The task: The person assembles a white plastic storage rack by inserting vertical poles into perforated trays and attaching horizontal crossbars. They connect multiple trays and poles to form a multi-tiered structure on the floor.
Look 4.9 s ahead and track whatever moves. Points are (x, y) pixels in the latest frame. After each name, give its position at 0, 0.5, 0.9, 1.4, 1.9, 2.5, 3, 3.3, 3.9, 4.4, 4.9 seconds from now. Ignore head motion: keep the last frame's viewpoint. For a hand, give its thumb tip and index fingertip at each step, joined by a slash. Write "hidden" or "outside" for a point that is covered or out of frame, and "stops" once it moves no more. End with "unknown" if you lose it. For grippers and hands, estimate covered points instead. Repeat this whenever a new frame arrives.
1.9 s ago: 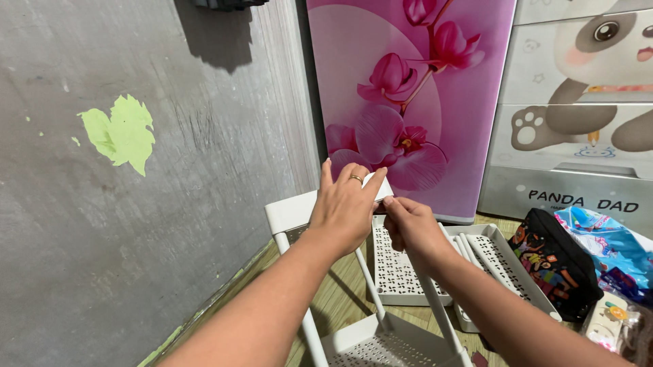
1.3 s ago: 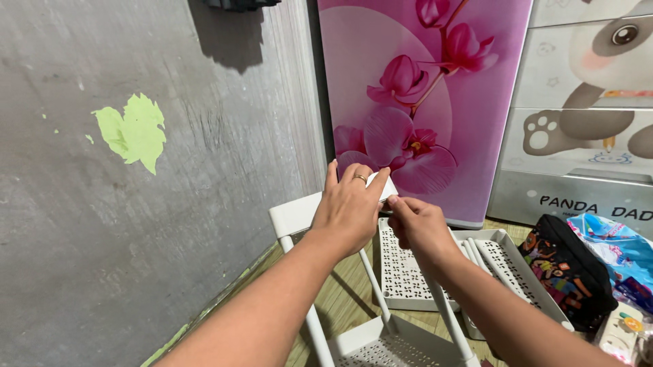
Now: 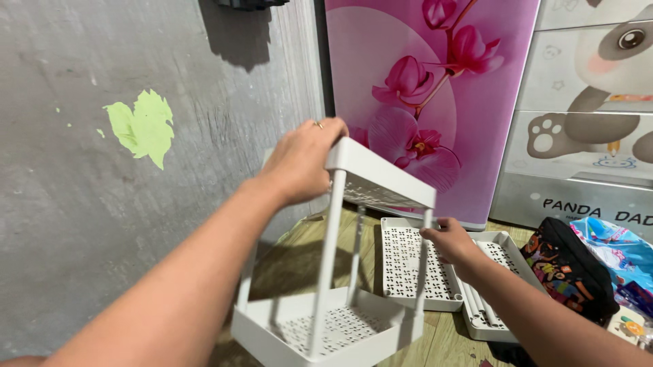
white two-tier plastic storage rack: (337, 250) (359, 253) (371, 264) (370, 275) (346, 278) (341, 281) (334, 281) (332, 279) (350, 284) (354, 282) (358, 275)
left hand: (338, 176)/(340, 143) (294, 163)/(306, 132) (273, 203)/(281, 186) (297, 228)/(314, 185) (380, 218)/(404, 167) (362, 230)/(375, 169) (335, 208)/(359, 169) (329, 207)/(350, 168) (347, 203)/(367, 163) (352, 200)/(372, 161) (353, 190)/(361, 148)
right hand: (422, 229)/(434, 226) (456, 210)/(449, 214) (454, 207)/(449, 211) (432, 215)/(429, 218) (383, 206)/(379, 208) (378, 205)/(368, 220) (364, 195)/(359, 214) (357, 198)/(351, 211) (370, 192)/(366, 204) (374, 192)/(373, 208) (365, 178)/(368, 192)

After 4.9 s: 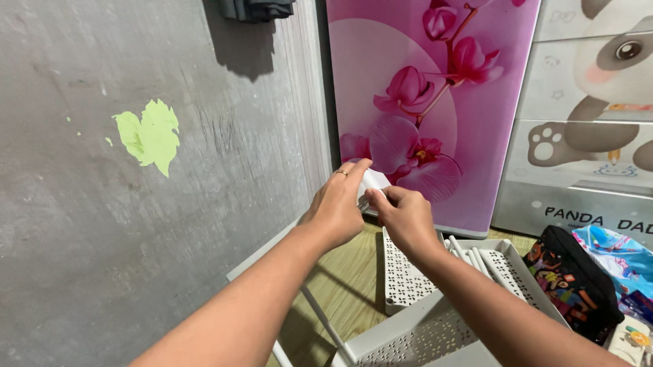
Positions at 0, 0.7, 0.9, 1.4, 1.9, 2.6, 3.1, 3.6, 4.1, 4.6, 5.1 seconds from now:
white two-tier plastic storage rack: (362, 287) (360, 282) (357, 285) (370, 273) (362, 279) (339, 284) (361, 290) (362, 286) (358, 284) (363, 285) (374, 284)
left hand: (358, 202)/(366, 161) (357, 206)/(367, 166) (359, 210)/(367, 168) (353, 208)/(364, 166) (316, 198)/(323, 176) (351, 216)/(372, 183) (376, 213)/(389, 184) (375, 212)/(384, 178) (381, 210)/(381, 176) (372, 204)/(371, 176) (378, 200)/(376, 182)
right hand: (370, 190)/(373, 204) (374, 196)/(370, 210) (376, 198)/(371, 212) (393, 201)/(384, 211) (414, 211)/(404, 222) (388, 215)/(377, 227) (400, 209)/(389, 222) (395, 208)/(385, 221) (392, 207)/(380, 218) (389, 201)/(376, 214) (385, 204)/(372, 216)

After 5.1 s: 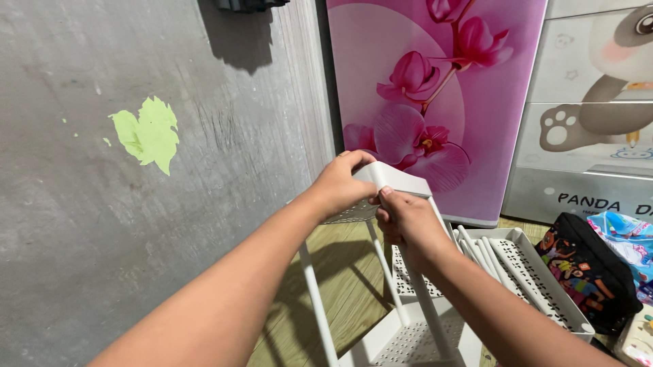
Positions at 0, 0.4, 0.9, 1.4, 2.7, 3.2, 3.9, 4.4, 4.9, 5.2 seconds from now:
white two-tier plastic storage rack: (375, 273) (380, 278) (382, 271) (379, 273) (400, 262) (384, 269) (372, 272) (362, 266) (357, 271) (370, 289)
left hand: (377, 187)/(375, 169) (377, 201)/(362, 174) (384, 200)/(388, 185) (386, 202)/(394, 170) (322, 227)/(335, 186) (339, 202)/(350, 164) (379, 197)/(378, 160) (339, 196)/(348, 171) (292, 207)/(301, 194) (294, 222)/(293, 214)
right hand: (385, 191)/(372, 204) (378, 195)/(379, 211) (385, 196)/(380, 215) (385, 198)/(380, 214) (426, 176)/(416, 191) (401, 183)/(389, 195) (385, 189)/(383, 210) (416, 211)/(417, 209) (447, 240)/(438, 246) (447, 225)/(439, 233)

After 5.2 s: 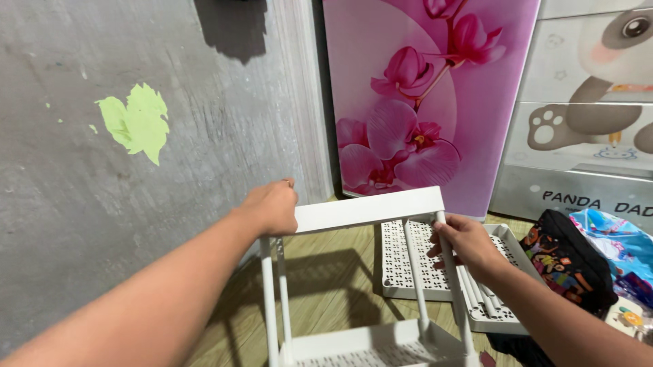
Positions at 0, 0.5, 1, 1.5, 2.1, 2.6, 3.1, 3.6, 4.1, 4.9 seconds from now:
white two-tier plastic storage rack: (362, 285) (367, 298) (367, 297) (362, 294) (369, 279) (371, 269) (378, 267) (387, 271) (366, 262) (357, 265)
left hand: (287, 219)/(285, 211) (333, 234)/(332, 208) (365, 204)/(371, 168) (366, 202)/(366, 170) (350, 189)/(352, 161) (333, 201)/(331, 177) (331, 205)/(329, 182) (328, 210)/(326, 189) (349, 189)/(352, 160) (264, 243)/(270, 224)
right hand: (438, 222)/(431, 231) (414, 207)/(407, 213) (381, 193)/(378, 206) (383, 195)/(373, 206) (429, 191)/(426, 194) (424, 187)/(413, 190) (420, 184)/(409, 190) (419, 180)/(415, 187) (388, 183)/(390, 187) (409, 188)/(401, 189)

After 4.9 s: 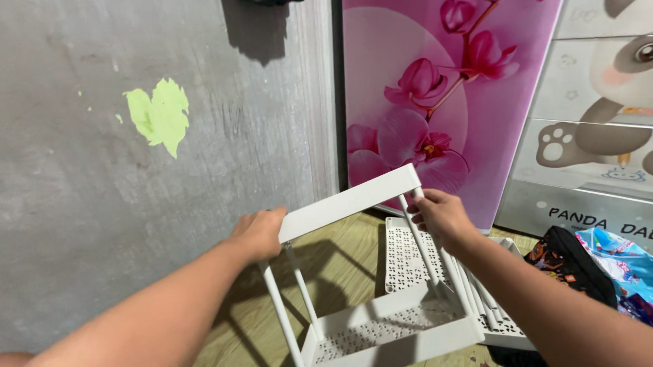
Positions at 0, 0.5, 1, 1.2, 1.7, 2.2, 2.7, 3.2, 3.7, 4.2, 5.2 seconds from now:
white two-tier plastic storage rack: (362, 270) (302, 264) (336, 267) (337, 267) (347, 263) (348, 264) (353, 264) (322, 262) (328, 259) (330, 253) (313, 252)
left hand: (272, 241)/(279, 224) (308, 174)/(312, 162) (326, 186)/(321, 175) (332, 183)/(330, 168) (340, 191)/(331, 161) (339, 188)/(328, 158) (331, 209)/(332, 176) (338, 201)/(340, 187) (351, 177)/(341, 172) (335, 197)/(332, 188) (309, 177)/(302, 173)
right hand: (419, 197)/(410, 198) (383, 190)/(378, 192) (328, 206)/(322, 212) (339, 200)/(331, 201) (338, 188)/(334, 202) (338, 182)/(334, 199) (371, 175)/(359, 187) (364, 207)/(364, 206) (326, 248)/(325, 239) (334, 243)/(325, 229) (321, 212)/(317, 225)

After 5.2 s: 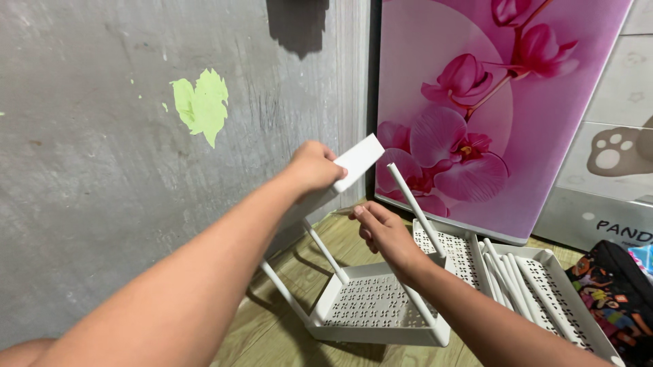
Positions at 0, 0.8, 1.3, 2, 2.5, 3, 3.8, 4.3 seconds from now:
white two-tier plastic storage rack: (345, 250) (344, 249) (300, 236) (320, 254) (323, 255) (308, 254) (315, 245) (327, 245)
left hand: (345, 173)/(337, 168) (316, 236)/(323, 227) (327, 210)/(326, 203) (341, 211)/(344, 209) (289, 268)/(274, 253) (324, 253)/(316, 245) (326, 242)/(333, 232) (352, 207)/(360, 204)
right hand: (357, 209)/(351, 222) (385, 220)/(384, 228) (385, 206)/(388, 191) (386, 224)/(385, 215) (366, 234)/(365, 228) (355, 257)/(354, 250) (348, 251)/(342, 256) (369, 224)/(360, 232)

